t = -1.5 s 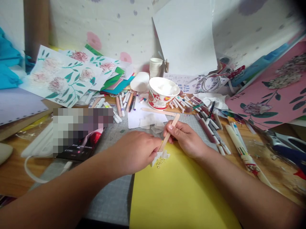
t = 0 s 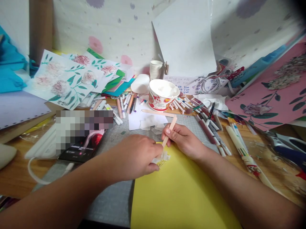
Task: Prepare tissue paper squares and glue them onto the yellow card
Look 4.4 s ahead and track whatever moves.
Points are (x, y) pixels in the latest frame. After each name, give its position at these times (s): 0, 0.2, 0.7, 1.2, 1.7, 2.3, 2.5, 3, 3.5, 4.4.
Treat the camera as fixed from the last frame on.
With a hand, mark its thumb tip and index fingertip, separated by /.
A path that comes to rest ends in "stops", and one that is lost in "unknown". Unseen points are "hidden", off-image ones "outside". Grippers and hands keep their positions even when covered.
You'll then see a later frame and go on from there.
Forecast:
wooden craft stick: (168, 133) (168, 134) (171, 134) (172, 129) (171, 130) (168, 136) (168, 136) (167, 136) (169, 137) (186, 118)
left hand: (155, 162)/(151, 161) (150, 157)/(147, 161) (151, 155)/(149, 160) (139, 134)/(139, 138) (148, 153)/(147, 159) (155, 152)/(150, 159) (155, 151)/(152, 157) (156, 152)/(153, 156) (149, 144)/(148, 147) (149, 126)/(152, 129)
right hand: (164, 129)/(163, 139) (165, 128)/(163, 140) (169, 124)/(166, 135) (175, 118)/(170, 127) (171, 121)/(167, 131) (165, 128)/(164, 138) (165, 129)/(165, 138) (163, 128)/(165, 139) (168, 125)/(166, 135) (190, 107)/(185, 116)

